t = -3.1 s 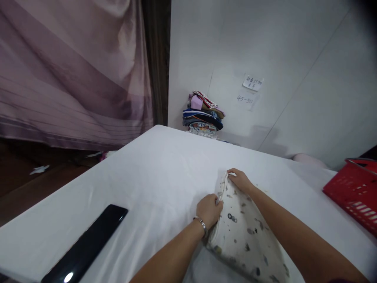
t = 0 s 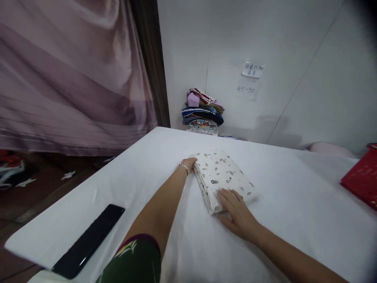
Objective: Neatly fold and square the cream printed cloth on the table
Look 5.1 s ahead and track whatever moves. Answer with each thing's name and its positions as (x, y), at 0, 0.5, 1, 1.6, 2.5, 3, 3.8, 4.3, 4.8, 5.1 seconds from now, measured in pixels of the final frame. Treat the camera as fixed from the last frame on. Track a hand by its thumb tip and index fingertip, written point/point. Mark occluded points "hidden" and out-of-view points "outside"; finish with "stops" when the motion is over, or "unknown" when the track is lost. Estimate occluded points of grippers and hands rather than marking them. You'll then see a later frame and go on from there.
folded cream printed cloth: (221, 176) (221, 180) (225, 189) (226, 191) (224, 190) (224, 191) (225, 192) (225, 190) stops
right hand: (224, 212)/(217, 192) (246, 204)/(233, 194) (250, 229)/(238, 215) (235, 228)/(236, 230) (237, 229)/(234, 223) (234, 230)/(231, 225) (233, 231)/(232, 233) (222, 223)/(219, 206) (217, 228)/(215, 206) (218, 228)/(215, 206)

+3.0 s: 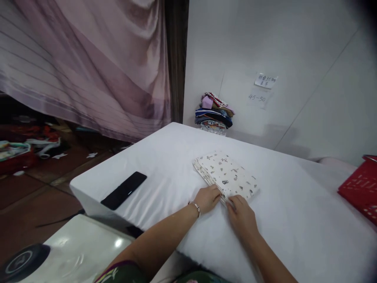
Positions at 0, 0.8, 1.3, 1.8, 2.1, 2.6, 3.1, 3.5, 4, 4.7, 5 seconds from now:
left hand: (220, 197)/(224, 197) (219, 186)/(221, 180) (214, 175)/(213, 175) (198, 158)/(196, 161) (199, 160)/(196, 162) (197, 159)/(196, 160) (197, 159)/(196, 158) (197, 160)/(196, 161) (198, 160)/(195, 162) (210, 172)/(210, 166) (210, 172)/(210, 165)
right hand: (230, 203)/(228, 201) (229, 204)/(228, 207) (220, 197)/(220, 187) (216, 204)/(216, 187) (217, 204)/(217, 187) (217, 204)/(216, 187) (217, 204)/(216, 187) (217, 203)/(216, 187) (217, 204)/(216, 188) (214, 203)/(215, 185) (214, 205)/(215, 185)

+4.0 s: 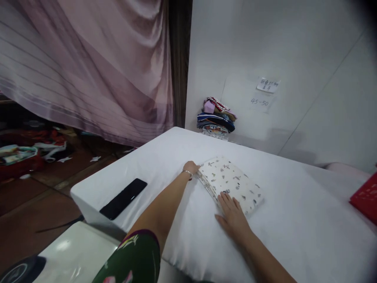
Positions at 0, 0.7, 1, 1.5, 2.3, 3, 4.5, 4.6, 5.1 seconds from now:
folded cream printed cloth: (229, 182) (230, 182) (230, 183) (226, 181) (226, 180) (227, 182) (263, 209) (263, 209) (260, 208)
left hand: (200, 166)/(196, 168) (212, 179)/(212, 172) (212, 179)/(212, 172) (203, 169)/(196, 163) (204, 171)/(196, 162) unknown
right hand: (219, 214)/(218, 196) (217, 213)/(218, 194) (216, 216)/(218, 194) (262, 186)/(260, 183) (264, 193)/(257, 190) (265, 190)/(260, 188) (228, 216)/(223, 199) (228, 218)/(223, 201) unknown

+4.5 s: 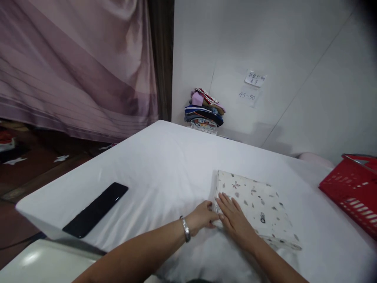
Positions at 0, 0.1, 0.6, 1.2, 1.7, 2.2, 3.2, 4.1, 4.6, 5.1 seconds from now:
folded cream printed cloth: (254, 206) (254, 206) (252, 206) (249, 203) (246, 202) (240, 204) (240, 209) (244, 204) (245, 206) (247, 205)
left hand: (226, 215)/(218, 206) (225, 217)/(219, 208) (218, 214)/(213, 206) (221, 194)/(223, 208) unknown

